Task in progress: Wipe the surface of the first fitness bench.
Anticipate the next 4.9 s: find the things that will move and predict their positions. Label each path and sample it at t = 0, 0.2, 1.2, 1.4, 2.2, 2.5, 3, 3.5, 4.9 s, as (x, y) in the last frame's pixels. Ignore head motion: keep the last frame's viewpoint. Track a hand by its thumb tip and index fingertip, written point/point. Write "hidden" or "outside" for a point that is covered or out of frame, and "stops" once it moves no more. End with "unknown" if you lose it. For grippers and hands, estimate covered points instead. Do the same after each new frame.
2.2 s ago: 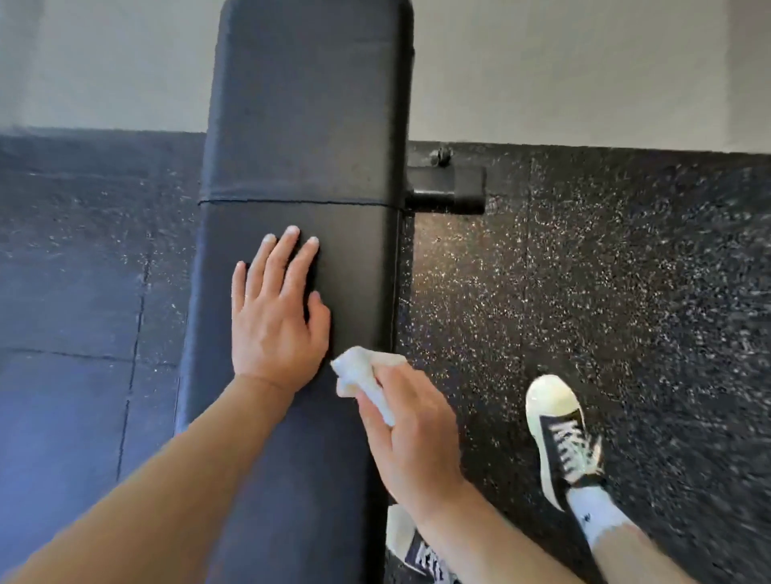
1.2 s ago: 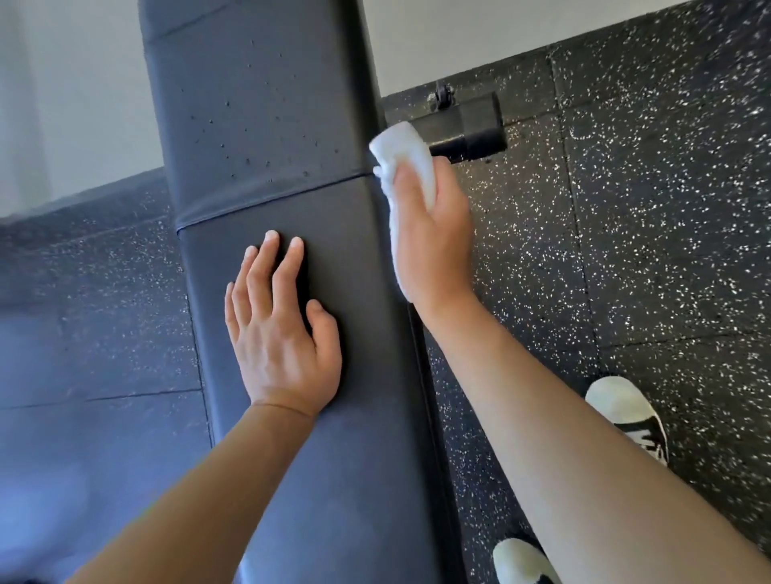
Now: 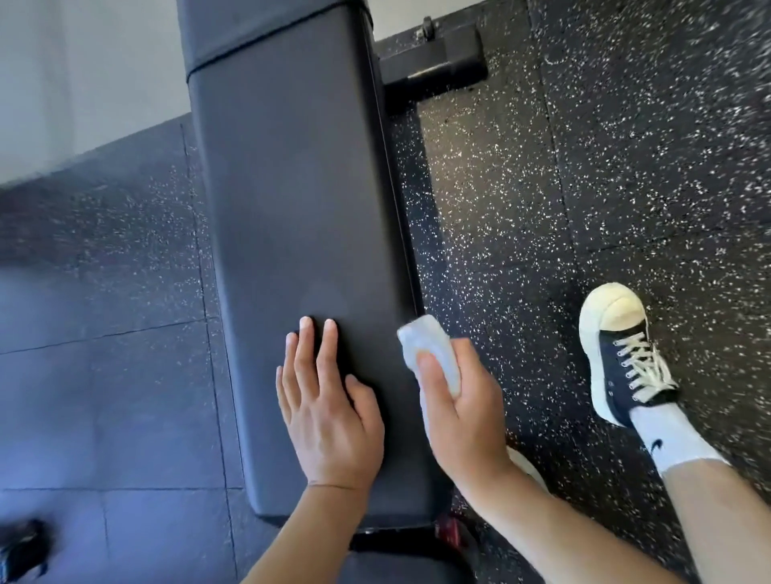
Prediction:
white cleaning wipe: (430, 353) (418, 228) (250, 296) (279, 310) (220, 244) (187, 259) (190, 328) (250, 550) (212, 306)
left hand: (344, 379)/(326, 325) (341, 379)/(324, 326) (347, 380)/(328, 338) (348, 382)/(328, 336) (356, 382)/(334, 328) (320, 409)/(299, 366) (295, 518)/(273, 498) (300, 543)/(293, 524) (240, 319)/(225, 334)
right hand: (425, 353)/(435, 374) (418, 219)/(419, 244) (258, 295)/(242, 295) (290, 303)/(289, 302) (224, 237)/(225, 232) (198, 262)/(197, 256) (194, 331)/(202, 317) (250, 548)/(253, 536) (206, 304)/(224, 293)

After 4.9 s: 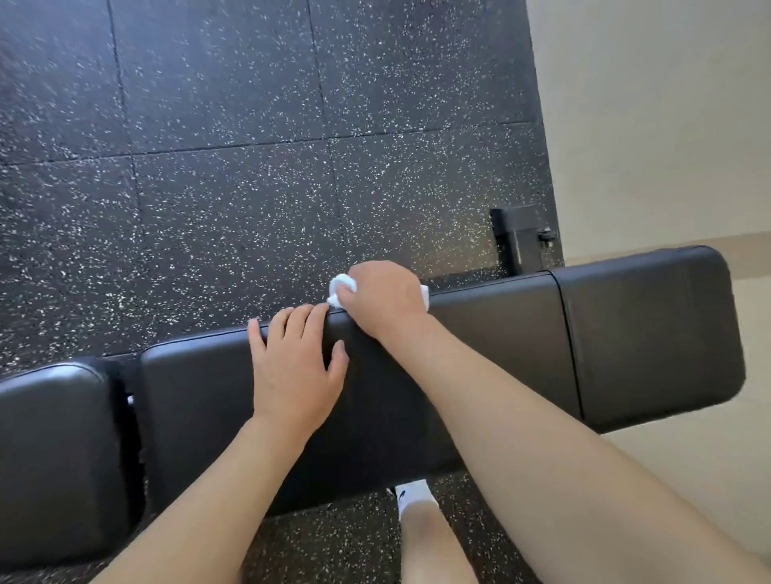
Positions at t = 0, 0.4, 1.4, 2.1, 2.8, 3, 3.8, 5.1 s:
white cleaning wipe: (346, 289) (488, 264) (413, 277) (505, 385) (593, 322) (583, 254) (596, 270) (667, 297)
left hand: (333, 342)/(318, 311) (394, 315)/(383, 301) (334, 334)/(328, 310) (499, 323)/(498, 284) (552, 302)/(547, 264) (551, 302)/(531, 271) (554, 304)/(541, 268) (550, 302)/(541, 264)
right hand: (348, 285)/(358, 301) (491, 263)/(501, 273) (416, 278)/(435, 291) (500, 395)/(506, 389) (597, 330)/(601, 338) (582, 265)/(591, 271) (600, 269)/(600, 283) (669, 295)/(666, 312)

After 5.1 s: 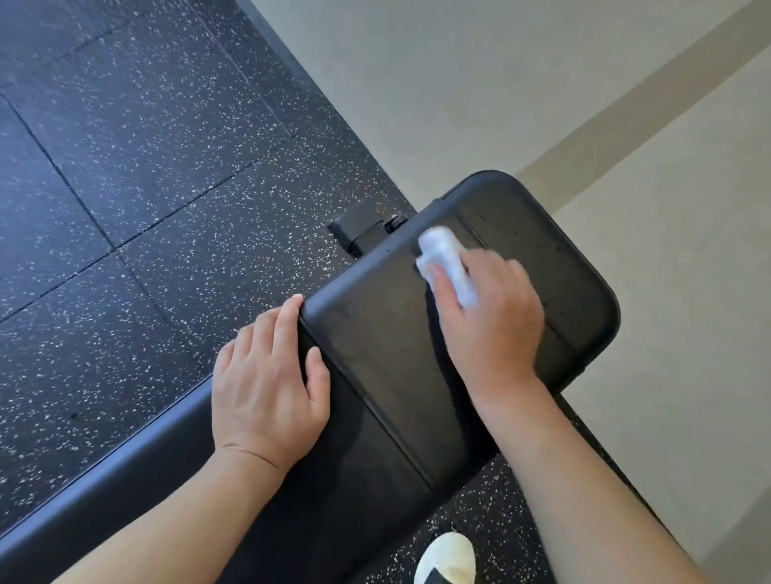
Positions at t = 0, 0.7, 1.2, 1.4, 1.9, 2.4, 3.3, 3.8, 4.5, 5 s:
white cleaning wipe: (447, 265) (354, 241) (412, 231) (362, 250) (523, 313) (460, 382) (473, 420) (356, 227) (354, 238) (375, 214)
right hand: (443, 263)/(461, 281) (350, 251)/(373, 247) (406, 232)/(428, 244) (358, 254)/(381, 257) (529, 304)/(534, 335) (459, 382)/(474, 397) (472, 418)/(484, 424) (351, 232)/(376, 233) (345, 246)/(373, 255) (377, 208)/(401, 221)

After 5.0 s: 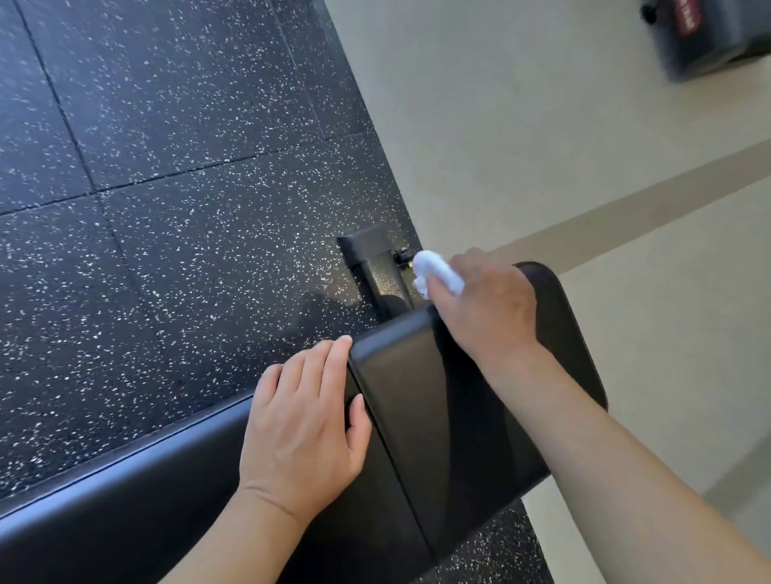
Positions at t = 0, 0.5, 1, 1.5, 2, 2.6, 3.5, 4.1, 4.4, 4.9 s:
white cleaning wipe: (437, 275) (403, 289) (376, 307) (394, 296) (421, 292) (419, 417) outside outside (542, 485) (523, 507)
left hand: (352, 395)/(336, 339) (352, 399)/(335, 358) (351, 397)/(335, 356) (353, 394)/(336, 353) (353, 394)/(359, 350) (355, 397)/(358, 347) (424, 486)/(459, 441) (419, 484)/(449, 432) (416, 480)/(448, 430) (413, 478)/(449, 430)
right hand: (440, 270)/(460, 290) (403, 293)/(430, 299) (379, 310)/(402, 304) (395, 304)/(420, 299) (424, 294)/(444, 317) (420, 425)/(432, 430) outside/(457, 577) outside/(443, 579) (543, 488)/(534, 494) (525, 514)/(513, 509)

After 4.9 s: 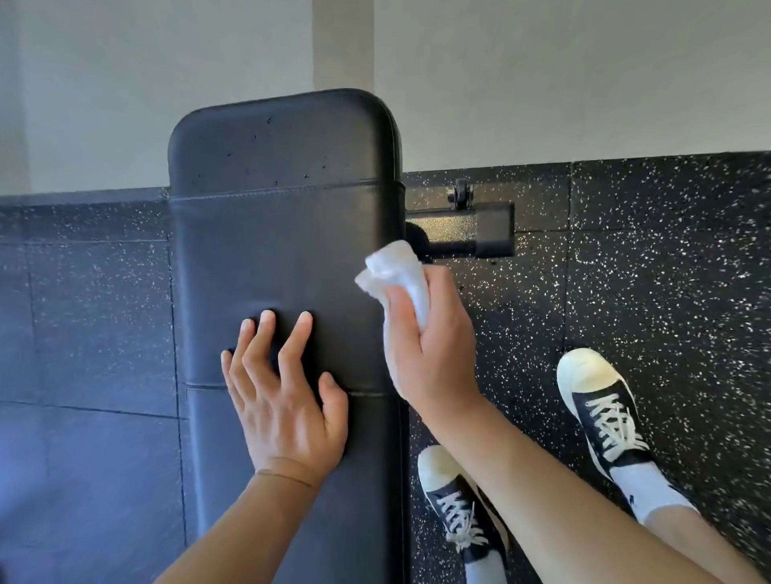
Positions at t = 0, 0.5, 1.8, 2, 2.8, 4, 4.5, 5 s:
white cleaning wipe: (399, 278) (322, 280) (273, 261) (369, 227) (155, 186) (153, 162) (163, 193) (209, 177)
left hand: (319, 373)/(297, 317) (325, 373)/(301, 321) (326, 371)/(311, 324) (272, 334)/(258, 301) (221, 261)/(179, 259) stops
right hand: (398, 285)/(404, 286) (345, 275)/(335, 280) (274, 272)/(290, 257) (370, 230)/(380, 219) (146, 184)/(178, 175) (142, 155)/(178, 152) (155, 194)/(179, 179) (194, 172)/(232, 165)

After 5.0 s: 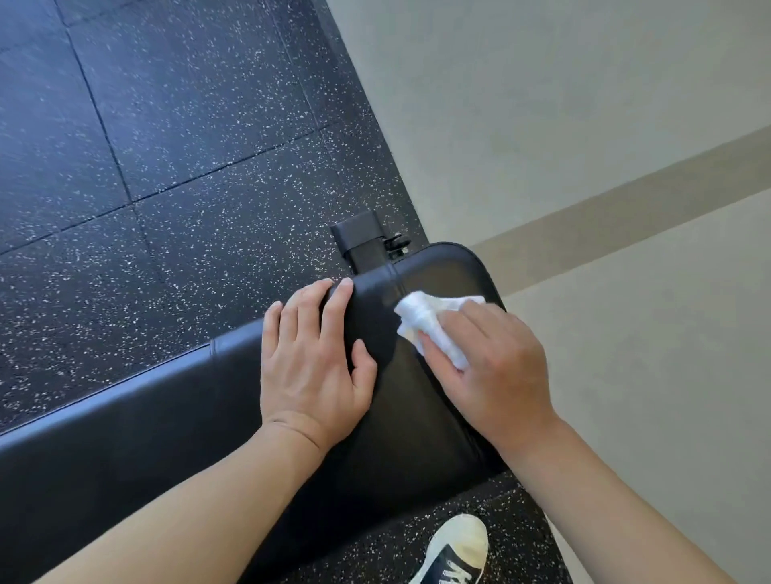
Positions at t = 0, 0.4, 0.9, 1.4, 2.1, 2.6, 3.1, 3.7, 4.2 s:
white cleaning wipe: (432, 323) (407, 255) (436, 230) (477, 248) (547, 365) (525, 315) (543, 352) (537, 476) (458, 344)
right hand: (434, 319)/(450, 334) (405, 258)/(424, 264) (422, 223)/(453, 237) (465, 226)/(479, 253) (545, 346)/(541, 376) (520, 297)/(542, 337) (543, 336)/(559, 372) (547, 464)/(529, 480) (454, 367)/(459, 348)

